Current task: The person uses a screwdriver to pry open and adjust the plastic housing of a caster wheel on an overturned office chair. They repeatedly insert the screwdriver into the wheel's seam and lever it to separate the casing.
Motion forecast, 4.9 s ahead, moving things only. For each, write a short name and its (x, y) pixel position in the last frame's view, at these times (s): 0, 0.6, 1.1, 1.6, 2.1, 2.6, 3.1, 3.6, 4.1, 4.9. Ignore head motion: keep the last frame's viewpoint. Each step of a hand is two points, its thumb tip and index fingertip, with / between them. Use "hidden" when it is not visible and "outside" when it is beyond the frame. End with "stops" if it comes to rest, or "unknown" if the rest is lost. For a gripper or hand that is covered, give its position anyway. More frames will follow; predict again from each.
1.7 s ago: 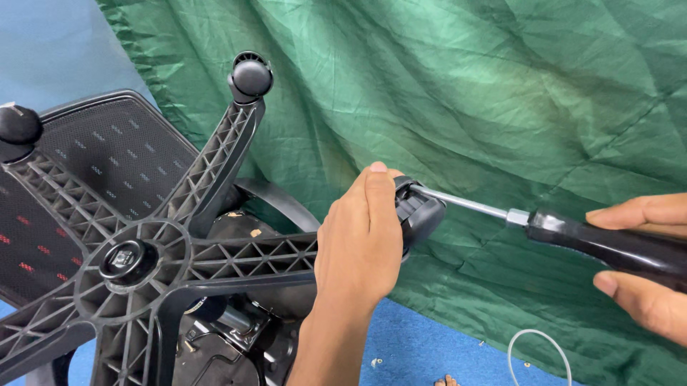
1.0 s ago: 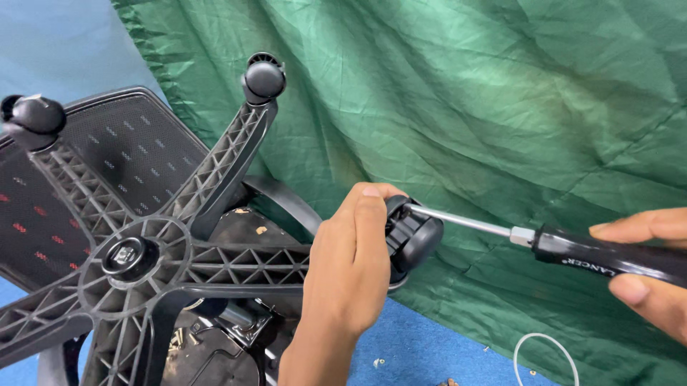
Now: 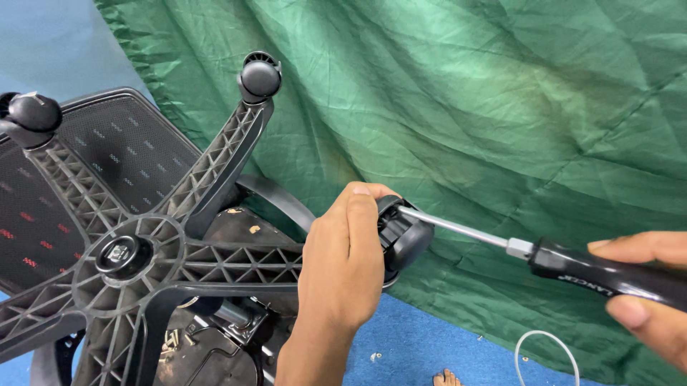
black-handled screwdriver: (569, 266) (566, 265) (564, 252) (545, 220) (548, 224) (542, 227) (533, 230) (533, 226) (538, 212) (523, 221)
black plastic caster wheel: (404, 232) (404, 227) (405, 225) (393, 203) (393, 195) (392, 196) (386, 197) (394, 194) (398, 197) (397, 189)
left hand: (354, 188)/(393, 206) (354, 186)/(390, 201) (355, 183)/(390, 196) (350, 163)/(379, 172) (347, 155)/(374, 167) (345, 156)/(372, 167) (344, 160)/(374, 175) (351, 156)/(378, 167) (354, 161)/(380, 172) (354, 154)/(371, 176)
right hand: (607, 294)/(602, 256) (615, 295)/(604, 254) (627, 272)/(611, 246) (580, 262)/(581, 204) (588, 261)/(578, 216) (576, 259)/(571, 217) (559, 266)/(564, 219) (572, 248)/(569, 214) (580, 235)/(582, 205) (543, 260)/(544, 200)

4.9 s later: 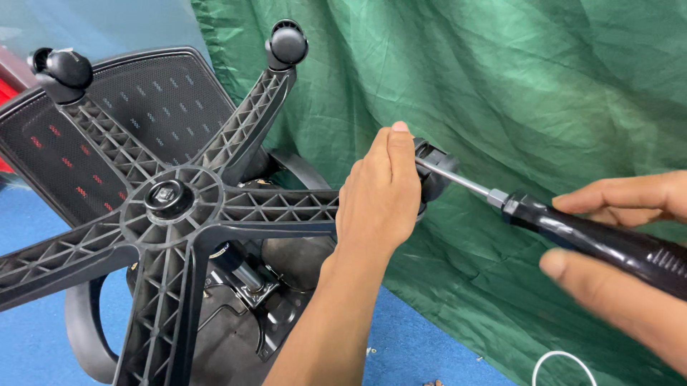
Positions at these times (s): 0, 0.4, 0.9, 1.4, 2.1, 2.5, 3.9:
left hand: (397, 127)/(406, 156) (396, 130)/(408, 158) (397, 128)/(407, 157) (395, 142)/(404, 161) (398, 155)/(416, 155) (404, 155)/(412, 170) (403, 147)/(408, 158)
right hand: (563, 264)/(576, 206) (581, 247)/(584, 211) (601, 228)/(594, 210) (603, 228)/(596, 213) (605, 247)/(619, 238) (588, 262)/(609, 214) (614, 264)/(635, 232)

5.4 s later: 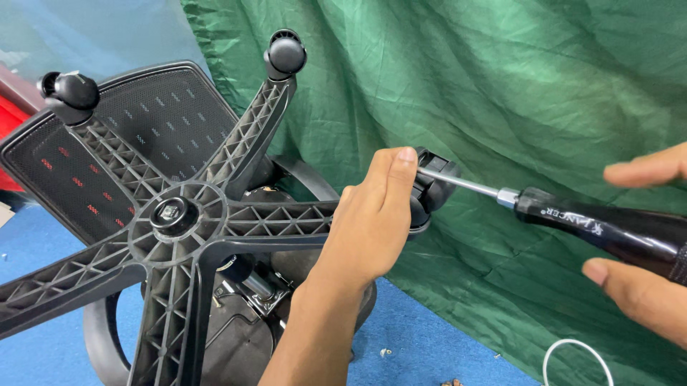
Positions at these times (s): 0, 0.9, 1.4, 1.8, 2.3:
right hand: (599, 260)/(614, 212) (588, 260)/(586, 220) (591, 258)/(604, 220) (589, 262)/(611, 215) (587, 272)/(607, 219)

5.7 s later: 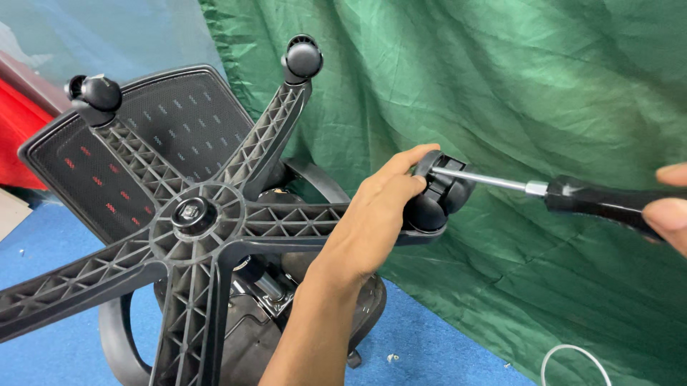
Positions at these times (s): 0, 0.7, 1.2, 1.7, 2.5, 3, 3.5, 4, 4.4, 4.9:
black-handled screwdriver: (580, 198) (573, 207) (568, 214) (568, 220) (576, 213) (577, 214) (578, 209) (574, 212) stops
left hand: (414, 179)/(435, 155) (417, 169)/(441, 165) (417, 167)/(438, 162) (415, 166)/(434, 159) (419, 161)/(436, 162) (418, 162)/(432, 160) (417, 160)/(429, 166) (416, 160)/(429, 160) (418, 160)/(427, 163) (411, 169)/(435, 166)

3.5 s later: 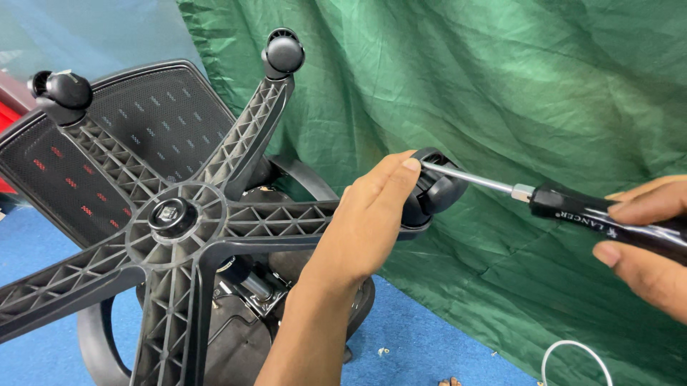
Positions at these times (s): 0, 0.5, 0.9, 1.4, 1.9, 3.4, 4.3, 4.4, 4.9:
black-handled screwdriver: (567, 208) (563, 211) (565, 211) (563, 214) (585, 218) (581, 165) (545, 174) (543, 174) (537, 179)
black plastic caster wheel: (435, 182) (433, 184) (434, 184) (431, 187) (435, 188) (446, 161) (438, 142) stops
left hand: (408, 162)/(420, 167) (407, 162)/(419, 161) (409, 161)/(418, 164) (402, 171)/(426, 167) (406, 165)/(427, 167) (425, 133)/(438, 152) (408, 128)/(417, 129) (406, 127)/(415, 127) (404, 124)/(413, 127)
right hand: (603, 244)/(625, 226) (601, 253)/(602, 225) (611, 232)/(616, 204) (600, 230)/(607, 198) (625, 222)/(616, 243) (596, 183)/(603, 152) (541, 205)/(545, 155) (534, 204)/(536, 157) (538, 213)/(539, 156)

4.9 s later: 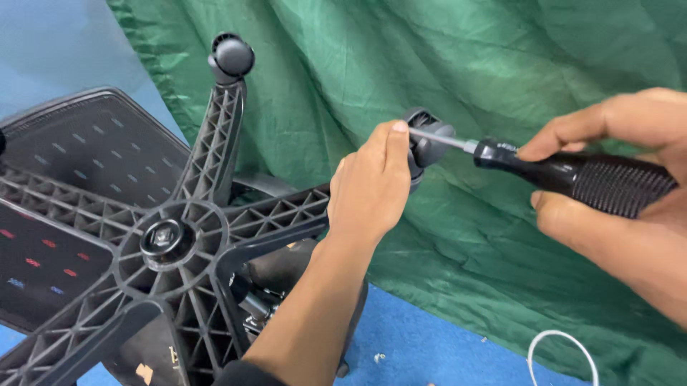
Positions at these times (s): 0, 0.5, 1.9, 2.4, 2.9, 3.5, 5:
black-handled screwdriver: (537, 168) (537, 162) (556, 135) (572, 146) (563, 145) (550, 138) (566, 153)
left hand: (396, 127)/(401, 128) (391, 126)/(395, 127) (400, 119)/(403, 130) (390, 126)/(400, 136) (397, 127)/(398, 138) (397, 129)/(399, 136) (403, 134)/(406, 142)
right hand: (541, 201)/(536, 146) (536, 198)/(544, 143) (582, 178)/(597, 124) (611, 182)/(624, 132) (584, 181)/(597, 141) (561, 170)/(598, 116) (584, 170)/(625, 119)

